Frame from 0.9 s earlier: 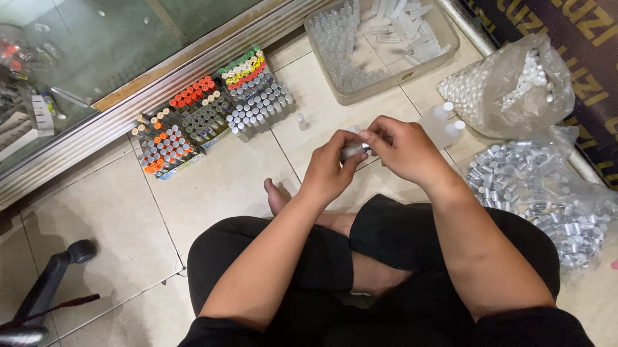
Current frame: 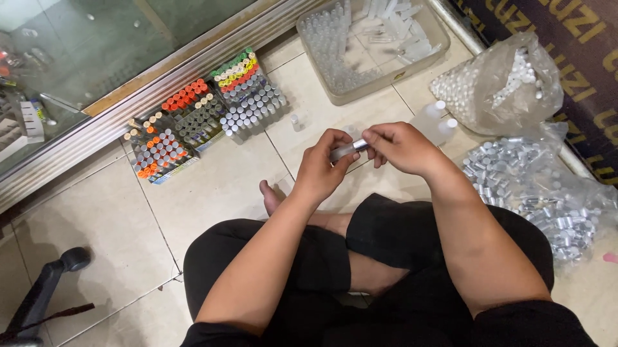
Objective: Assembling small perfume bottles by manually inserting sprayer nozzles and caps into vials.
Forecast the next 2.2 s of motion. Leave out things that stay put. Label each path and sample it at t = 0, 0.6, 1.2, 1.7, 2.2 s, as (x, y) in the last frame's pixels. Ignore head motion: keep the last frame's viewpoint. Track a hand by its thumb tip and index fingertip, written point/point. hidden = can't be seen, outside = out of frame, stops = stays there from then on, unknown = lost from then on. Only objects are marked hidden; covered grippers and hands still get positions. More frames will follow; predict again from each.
silver vial cap: (361, 144) (356, 144) (353, 146) (347, 143) (299, 116)
left hand: (354, 155)/(349, 141) (353, 153)/(348, 142) (349, 156)/(346, 147) (338, 163)/(332, 145) (255, 139)/(251, 134)
right hand: (368, 133)/(362, 148) (363, 141)/(365, 153) (359, 139)/(356, 151) (343, 151)/(343, 139) (297, 124)/(293, 113)

